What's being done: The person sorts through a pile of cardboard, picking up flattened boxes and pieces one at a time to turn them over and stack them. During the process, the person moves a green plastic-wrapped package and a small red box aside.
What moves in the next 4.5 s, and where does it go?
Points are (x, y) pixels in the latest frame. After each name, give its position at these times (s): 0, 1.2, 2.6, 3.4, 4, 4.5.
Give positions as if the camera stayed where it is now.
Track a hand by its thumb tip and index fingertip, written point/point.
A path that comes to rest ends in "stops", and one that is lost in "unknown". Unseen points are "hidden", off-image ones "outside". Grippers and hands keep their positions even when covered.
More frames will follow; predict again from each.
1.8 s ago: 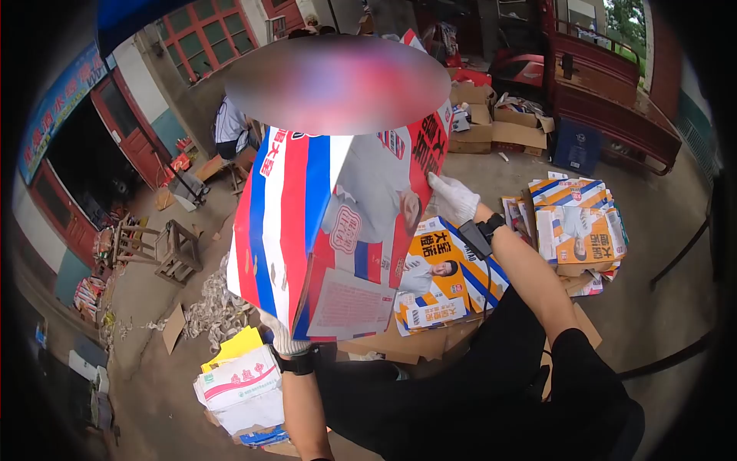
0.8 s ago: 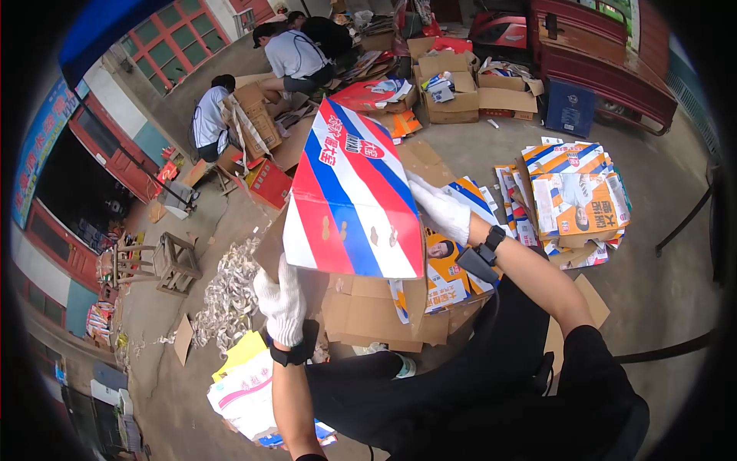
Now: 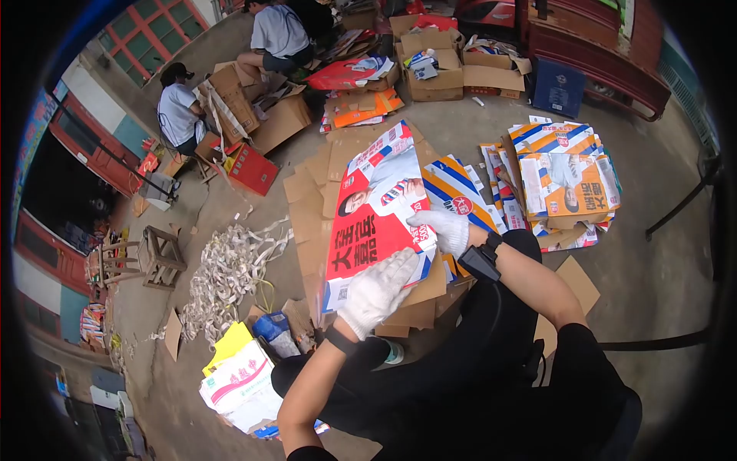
red, white and blue printed carton: (378, 219) (426, 198) (425, 235) (423, 234) (432, 224) (432, 224)
red, white and blue printed carton: (317, 202) (317, 202) (317, 202) (317, 202) (305, 195) (305, 191)
left hand: (410, 286)/(413, 255) (407, 223)/(393, 201) (434, 242)/(430, 222) (364, 241)/(348, 238) (321, 266)/(317, 270) (251, 222)/(245, 224)
right hand: (408, 217)/(397, 213) (474, 194)/(468, 196) (437, 208)/(432, 194) (426, 258)/(422, 237) (420, 251)/(420, 233) (426, 247)/(424, 231)

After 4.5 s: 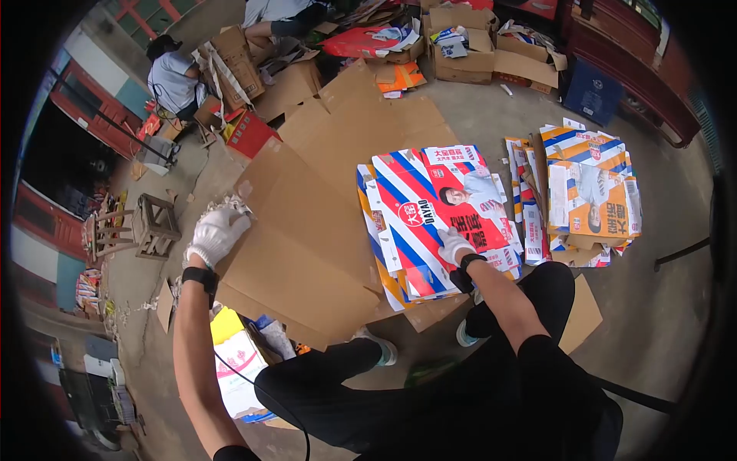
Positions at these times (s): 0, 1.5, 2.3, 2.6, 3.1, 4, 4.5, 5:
red, white and blue printed carton: (317, 213) (254, 263) (428, 204) (458, 205) (409, 276) (385, 257) (363, 212) (261, 175)
left hand: (246, 221)/(239, 220) (148, 308)/(165, 277) (485, 325)/(517, 334) (533, 396)/(548, 373) (456, 331)/(438, 307) (377, 318)/(386, 345) (348, 301)/(327, 269) (219, 282)/(217, 272)
right hand: (442, 250)/(442, 231) (402, 201)/(348, 219) (644, 206)/(617, 174) (636, 222)/(628, 172) (440, 278)/(441, 246) (425, 245)/(424, 242) (388, 246)/(379, 233) (395, 224)/(389, 215)

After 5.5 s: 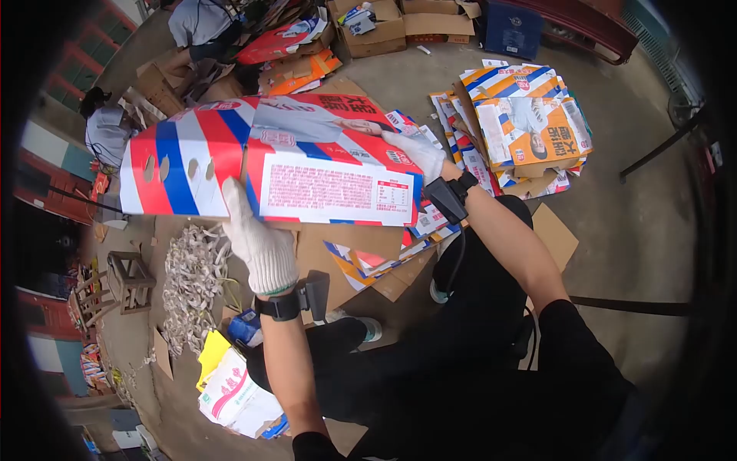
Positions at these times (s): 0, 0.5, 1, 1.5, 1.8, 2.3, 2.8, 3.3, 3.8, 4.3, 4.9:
red, white and blue printed carton: (282, 161) (370, 151) (384, 191) (380, 189) (379, 193) (388, 196) stops
torn brown cardboard with red barcode panel: (269, 218) (269, 218) (269, 218) (269, 218) (269, 218) (275, 216) (271, 214) (227, 158) (278, 153) (249, 208) (300, 228)
left hand: (226, 185)/(235, 174) (367, 202)/(376, 193) (417, 225)/(423, 232) (379, 208)/(370, 187) (375, 207)/(371, 192) (308, 220)/(286, 212) (275, 225)/(262, 212) (206, 209)/(195, 193) (224, 218)/(226, 214) (194, 234)/(128, 231) (246, 308)/(240, 238)
right hand: (388, 133)/(378, 141) (441, 128)/(448, 130) (443, 165)/(448, 153) (399, 200)/(389, 178) (395, 205)/(388, 183) (366, 228)/(359, 202) (367, 229)/(360, 204) (320, 197)/(328, 187) (347, 151)/(337, 147) (339, 233)/(317, 203) (337, 254)/(306, 253)

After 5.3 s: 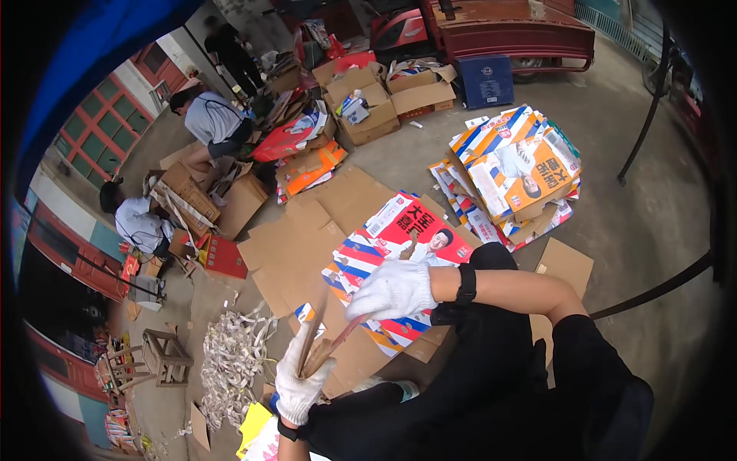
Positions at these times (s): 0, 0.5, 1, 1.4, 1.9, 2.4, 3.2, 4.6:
torn brown cardboard with red barcode panel: (334, 323) (317, 282) (368, 260) (339, 255) (340, 214) (330, 246) (329, 292) (333, 300)
left hand: (333, 365)/(308, 330) (270, 344)/(262, 333) (313, 360)/(288, 320) (326, 341)/(301, 314) (314, 321)/(303, 310) (273, 335)/(256, 313) (293, 327)/(267, 304) (286, 325)/(263, 310)
right hand: (367, 320)/(358, 313) (377, 261)/(385, 211) (394, 216)/(364, 230) (409, 203)/(386, 213) (392, 220)/(393, 207) (370, 262)/(363, 251) (382, 275)/(372, 273) (372, 287)/(363, 279)

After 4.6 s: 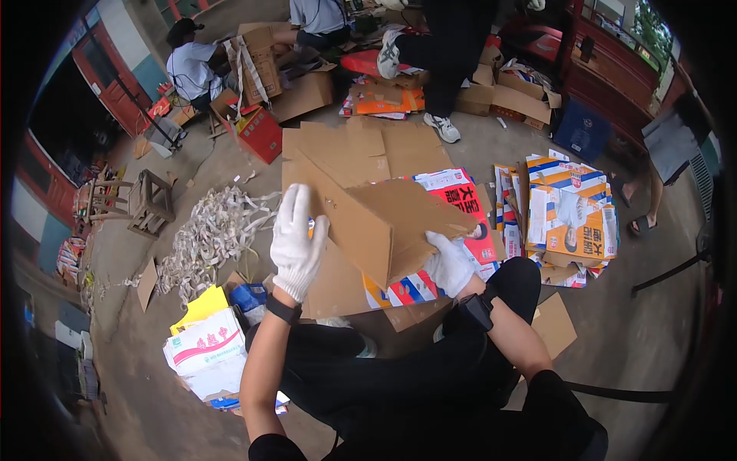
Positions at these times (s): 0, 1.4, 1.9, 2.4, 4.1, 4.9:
torn brown cardboard with red barcode panel: (374, 225) (392, 216) (395, 209) (386, 236) (393, 239) (360, 220)
left hand: (325, 223)/(311, 196) (362, 269)/(356, 258) (354, 270)/(352, 255) (340, 278)/(331, 262) (320, 301)/(308, 292) (315, 273)/(269, 255)
right hand: (429, 234)/(419, 222) (443, 233)/(447, 218) (483, 222)/(456, 197) (457, 247)/(447, 227) (476, 263)/(454, 246) (433, 286)/(428, 262)

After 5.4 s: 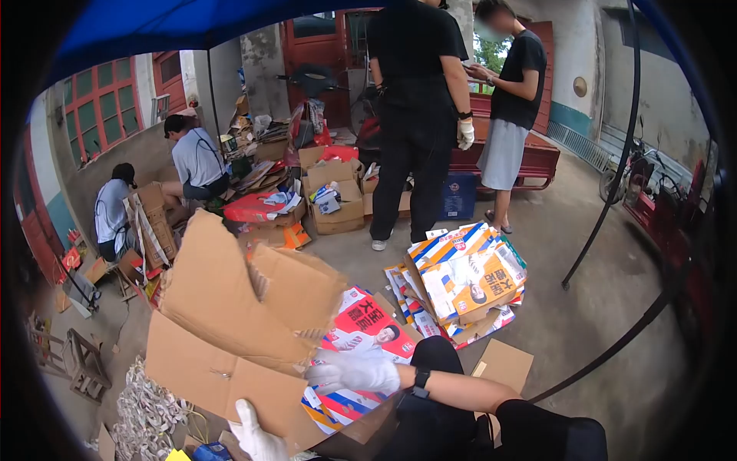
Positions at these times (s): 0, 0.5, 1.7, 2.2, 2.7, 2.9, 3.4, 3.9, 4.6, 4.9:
torn brown cardboard with red barcode panel: (242, 328) (284, 305) (281, 353) (288, 368) (326, 366) (389, 355) (405, 343) (401, 352) (414, 372) (416, 365)
left hand: (241, 406)/(231, 387) (354, 445)/(353, 431) (186, 366)/(184, 356) (207, 371)/(217, 363) (241, 406)/(246, 379) (339, 387)/(333, 364) (344, 347)/(338, 340) (361, 363)/(363, 352) (378, 384)/(380, 371) (378, 371)/(373, 363)
right hand: (329, 389)/(300, 365) (340, 319)/(340, 299) (343, 355)/(347, 335) (354, 378)/(362, 354) (383, 340)/(382, 315) (431, 324)/(430, 310) (446, 331)/(438, 316) (453, 326)/(457, 321) (456, 360)/(443, 349) (444, 356)/(440, 345)

